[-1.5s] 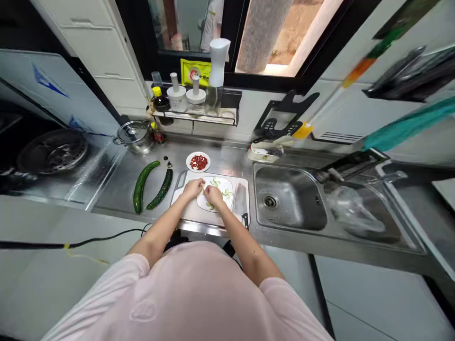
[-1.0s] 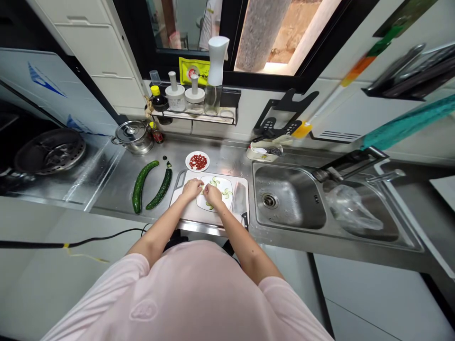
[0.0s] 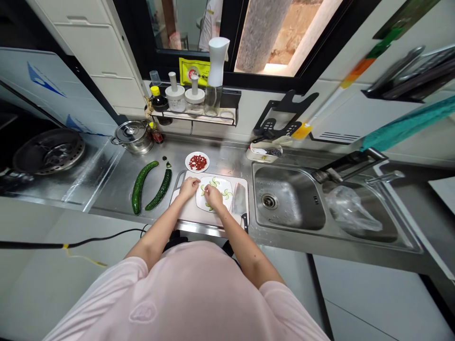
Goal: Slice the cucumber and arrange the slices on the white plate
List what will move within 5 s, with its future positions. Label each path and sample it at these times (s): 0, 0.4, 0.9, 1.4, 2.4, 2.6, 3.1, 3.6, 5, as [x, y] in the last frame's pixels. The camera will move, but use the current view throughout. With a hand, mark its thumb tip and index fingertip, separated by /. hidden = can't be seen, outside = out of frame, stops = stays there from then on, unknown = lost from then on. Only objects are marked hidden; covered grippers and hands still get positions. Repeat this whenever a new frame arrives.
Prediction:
thin cucumber slice: hidden hidden hidden hidden hidden hidden [188, 182] [188, 182] [213, 187]
left hand: [197, 185]/[200, 182] [202, 188]/[203, 185] [201, 188]/[203, 186] [201, 188]/[203, 185] [194, 179]/[195, 177] [188, 177]/[189, 175] [190, 183]/[187, 180] [190, 184]/[189, 181] [210, 185]/[217, 188]
right hand: [207, 192]/[205, 190] [205, 193]/[203, 191] [205, 193]/[203, 192] [204, 194]/[203, 193] [213, 193]/[211, 190] [222, 198]/[219, 196] [227, 205]/[225, 204] [228, 206]/[225, 204] [219, 188]/[217, 189]

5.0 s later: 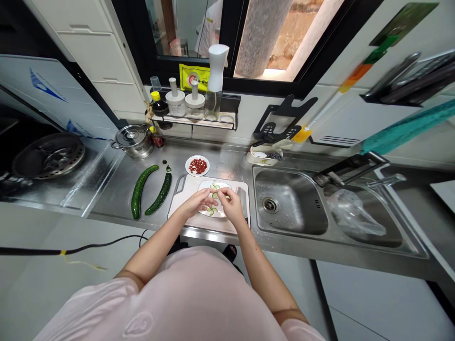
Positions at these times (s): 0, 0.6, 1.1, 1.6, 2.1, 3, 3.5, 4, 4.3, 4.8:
thin cucumber slice: [213, 191] [214, 191] [214, 193] [214, 193] [213, 193] [206, 192] [202, 194] stops
left hand: [210, 189]/[217, 192] [214, 195]/[213, 186] [215, 196]/[213, 184] [214, 195]/[212, 186] [212, 195]/[211, 187] [204, 194]/[204, 188] [200, 196]/[201, 192] stops
right hand: [219, 192]/[217, 193] [218, 193]/[216, 195] [217, 193]/[216, 196] [216, 193]/[215, 196] [214, 193]/[215, 196] [211, 193]/[210, 194] [206, 194]/[208, 195] stops

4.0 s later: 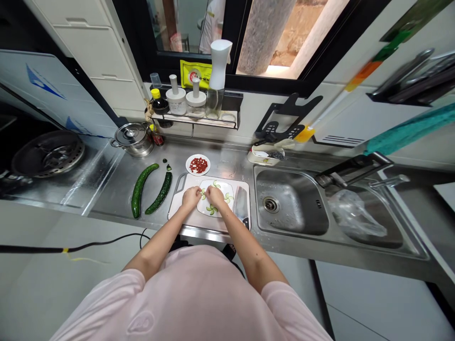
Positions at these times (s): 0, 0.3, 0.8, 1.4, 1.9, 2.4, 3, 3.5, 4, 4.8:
right hand: [206, 192]/[208, 193] [205, 192]/[207, 193] [206, 192]/[208, 192] [211, 191]/[211, 191] [211, 194]/[213, 194] [211, 194]/[212, 193] [210, 195]/[209, 194] [210, 196]/[210, 194] [209, 197]/[209, 197] [225, 201]/[222, 198]

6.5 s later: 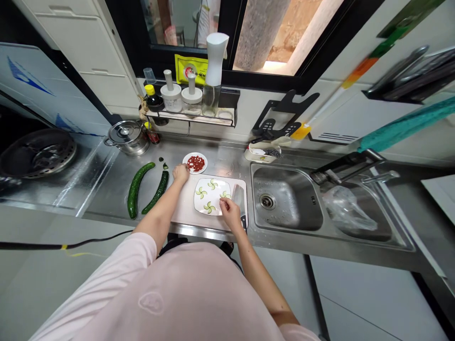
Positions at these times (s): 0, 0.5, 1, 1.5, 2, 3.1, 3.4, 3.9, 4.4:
small red chili piece: hidden hidden hidden [192, 168] [194, 163] [206, 167] [211, 171] [212, 174] [216, 180]
left hand: [188, 169]/[188, 168] [190, 169]/[187, 167] [191, 168]/[188, 167] [192, 168]/[190, 167] [195, 164]/[195, 161] [207, 170]/[205, 165] [210, 176]/[210, 169] [211, 177]/[212, 170] [208, 181]/[211, 178]
right hand: [222, 202]/[219, 201] [221, 203]/[218, 202] [221, 204]/[219, 203] [223, 204]/[220, 203] [221, 199]/[218, 198] [220, 175]/[217, 173] [213, 174]/[211, 173] [216, 176]/[214, 176] [219, 180]/[217, 180]

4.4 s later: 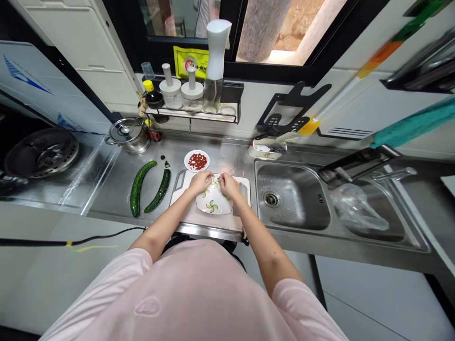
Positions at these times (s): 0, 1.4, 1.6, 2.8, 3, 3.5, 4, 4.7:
left hand: [211, 179]/[213, 176] [211, 187]/[215, 184] [211, 186]/[216, 184] [212, 186]/[216, 184] [211, 186]/[216, 184] [209, 185]/[212, 183] [202, 183]/[205, 180] [185, 172]/[187, 169]
right hand: [221, 178]/[220, 179] [218, 182]/[218, 183] [218, 182]/[219, 182] [218, 182]/[219, 182] [218, 182]/[219, 181] [221, 183]/[221, 183] [222, 195]/[222, 196] [226, 201]/[225, 204]

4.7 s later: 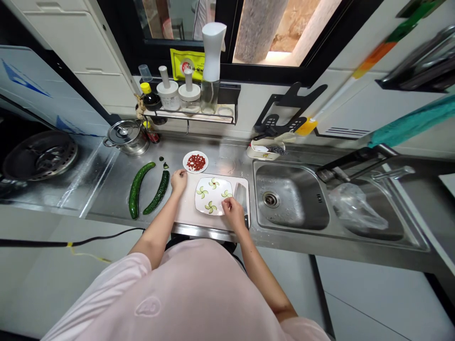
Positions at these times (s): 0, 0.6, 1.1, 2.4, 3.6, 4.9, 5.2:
small red chili piece: hidden hidden [188, 165] [198, 161] [219, 179] [225, 196] [225, 196]
left hand: [184, 173]/[185, 171] [188, 166]/[189, 164] [188, 165]/[189, 163] [200, 161]/[198, 161] [219, 181]/[217, 176] [221, 200]/[226, 198] [222, 200]/[227, 197]
right hand: [225, 202]/[224, 205] [225, 203]/[224, 204] [226, 203]/[225, 204] [223, 200]/[222, 201] [221, 182]/[220, 182] [230, 195]/[229, 195] [229, 195]/[228, 196]

